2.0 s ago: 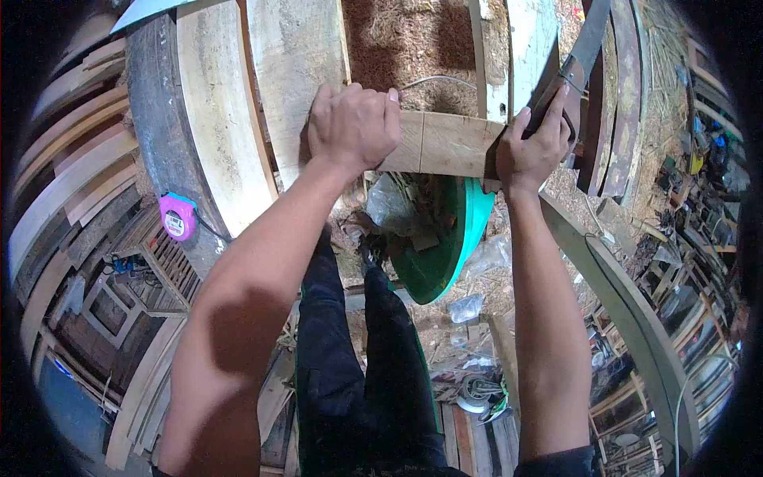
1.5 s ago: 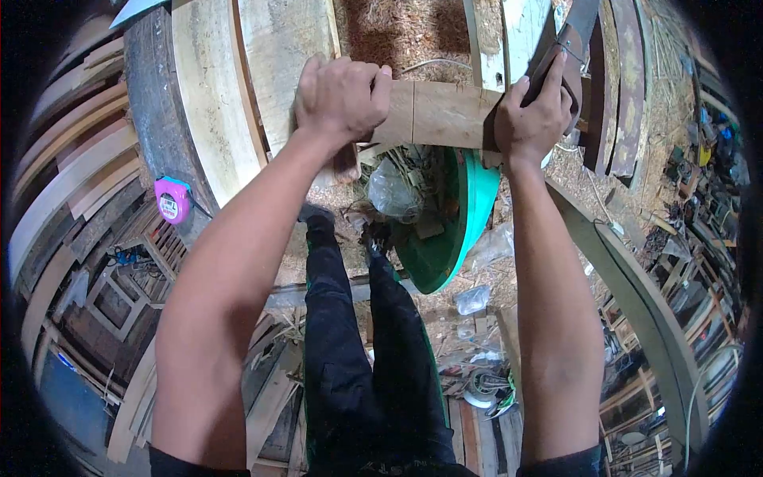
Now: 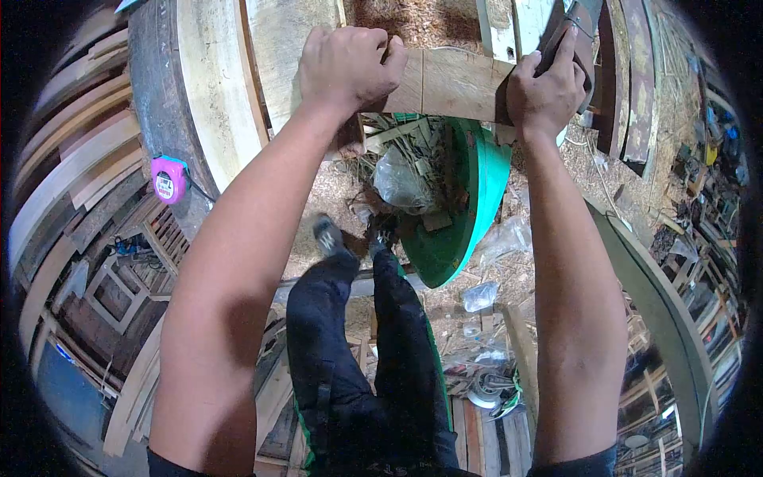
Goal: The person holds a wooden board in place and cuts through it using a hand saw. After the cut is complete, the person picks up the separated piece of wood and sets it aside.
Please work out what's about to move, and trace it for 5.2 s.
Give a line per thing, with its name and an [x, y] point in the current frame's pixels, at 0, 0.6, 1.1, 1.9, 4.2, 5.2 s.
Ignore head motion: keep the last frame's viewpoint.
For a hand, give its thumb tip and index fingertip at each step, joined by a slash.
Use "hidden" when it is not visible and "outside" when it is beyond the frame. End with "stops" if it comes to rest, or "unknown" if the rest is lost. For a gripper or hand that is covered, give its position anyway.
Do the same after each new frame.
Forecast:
hand saw with wooden handle: [579, 10] [575, 15] [574, 24] hidden hidden [431, 137]
left hand: [398, 44]/[380, 47] [395, 41]/[382, 41] [393, 28]/[386, 24] [371, 114]/[378, 58] unknown
right hand: [535, 51]/[573, 28] [534, 51]/[571, 28] [540, 50]/[577, 28] [543, 60]/[567, 42] unknown

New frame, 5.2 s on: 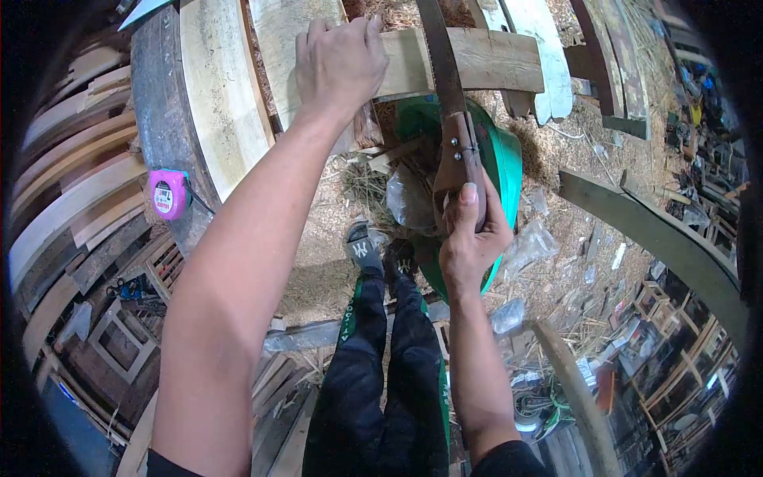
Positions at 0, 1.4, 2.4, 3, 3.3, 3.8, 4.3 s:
hand saw with wooden handle: [452, 107] [448, 132] [442, 105] [447, 157] [448, 167] [444, 91] [446, 160]
right hand: [464, 185]/[470, 164] [449, 219]/[473, 189] [450, 184]/[456, 159] [452, 222]/[453, 198] [453, 214]/[455, 189] [455, 164]/[454, 144] [449, 210]/[452, 185]

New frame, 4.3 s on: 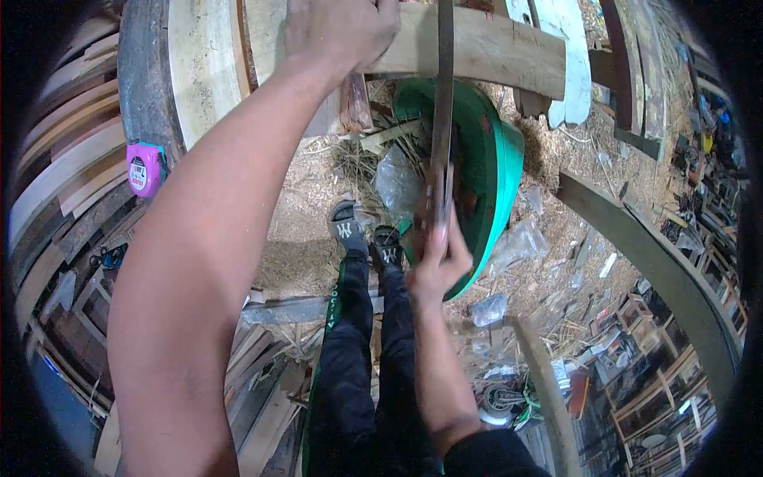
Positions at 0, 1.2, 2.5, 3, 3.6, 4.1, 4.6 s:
hand saw with wooden handle: [441, 153] [446, 111] [450, 158] [452, 123] [446, 179] [451, 106] [454, 96]
left hand: outside/[365, 8] outside/[379, 9] outside/[375, 7] outside/[377, 7] outside/[379, 10] outside/[380, 15] outside/[379, 9]
right hand: [437, 209]/[444, 181] [436, 186]/[445, 162] [445, 232]/[452, 206] [451, 204]/[458, 174] [444, 240]/[456, 207] [448, 193]/[456, 166] [446, 185]/[454, 159]

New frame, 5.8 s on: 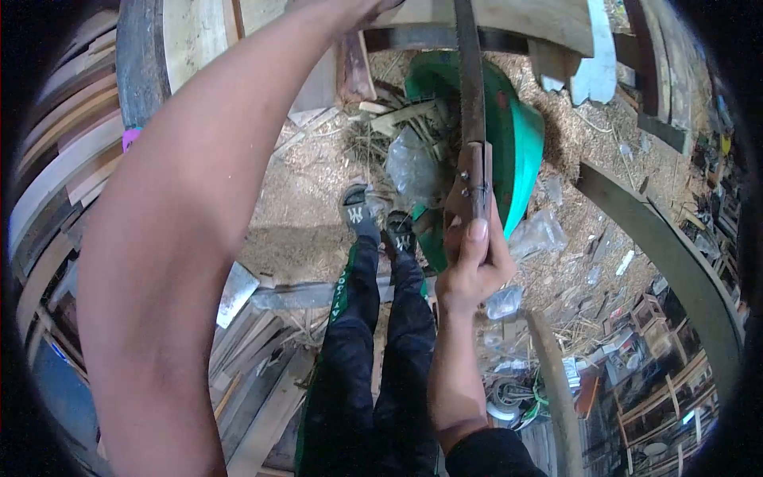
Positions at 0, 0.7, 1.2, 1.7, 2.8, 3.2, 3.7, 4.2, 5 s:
hand saw with wooden handle: [473, 131] [471, 48] [469, 124] [467, 42] [467, 45] [469, 46] [474, 98] [516, 74] [475, 108]
short wooden board: [446, 11] [446, 0] outside [447, 5] [447, 7] [446, 8] [447, 11] outside outside
right hand: [469, 219]/[477, 192] [470, 142]/[480, 117] [470, 208]/[479, 163] [459, 126]/[475, 97] [473, 130]/[475, 105] [468, 136]/[474, 112] [478, 182]/[486, 157] [534, 229]/[573, 170] [472, 194]/[492, 159]

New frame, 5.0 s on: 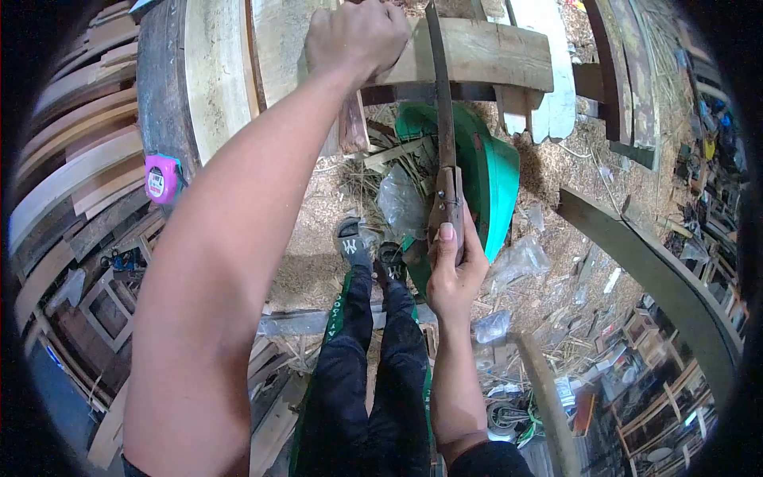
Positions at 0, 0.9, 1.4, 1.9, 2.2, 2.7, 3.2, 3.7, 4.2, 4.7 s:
hand saw with wooden handle: [447, 155] [453, 156] [449, 139] [445, 115] [451, 151] [449, 126] [450, 179] [485, 124] [539, 143] [605, 24]
left hand: [392, 1]/[371, 27] [389, 7]/[377, 43] [390, 9]/[378, 44] [391, 13]/[378, 38] outside/[377, 29] outside/[362, 26] [398, 2]/[375, 28] [384, 1]/[363, 29] [382, 1]/[370, 32] [379, 44]/[380, 10]
right hand: [444, 225]/[462, 195] [451, 219]/[445, 244] [454, 197]/[443, 228] [444, 175]/[435, 206] [446, 209]/[437, 235] [452, 187]/[442, 221] [445, 233]/[438, 264] [522, 231]/[510, 260] [529, 246]/[513, 259] [584, 59]/[586, 84]

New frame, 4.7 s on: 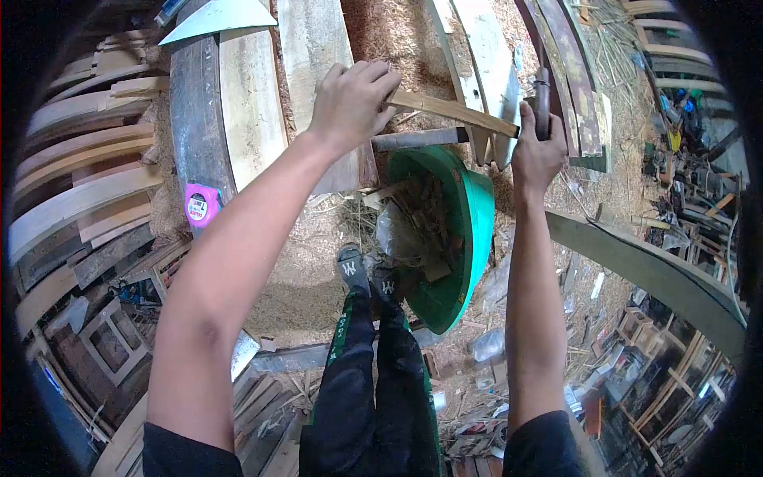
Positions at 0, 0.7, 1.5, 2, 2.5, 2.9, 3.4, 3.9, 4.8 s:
hand saw with wooden handle: [540, 74] [516, 87] [513, 104] [423, 157] [419, 155] [417, 157] [416, 158] [416, 158] [418, 165]
short wooden board: [429, 105] [414, 118] [407, 134] [402, 121] stops
left hand: [391, 108]/[393, 85] [382, 124]/[382, 107] [388, 162]/[386, 122] [386, 143]/[381, 105] [384, 145]/[382, 105] [384, 145]/[382, 105] [381, 99]/[363, 89] [376, 86]/[361, 104] [375, 83]/[361, 102]
right hand: [525, 104]/[529, 120] [507, 113]/[507, 123] [504, 138]/[509, 153] [448, 225]/[436, 243] [436, 220]/[429, 241] [430, 220]/[423, 240] [427, 219]/[418, 243] [426, 221]/[420, 246] [425, 226]/[414, 246]

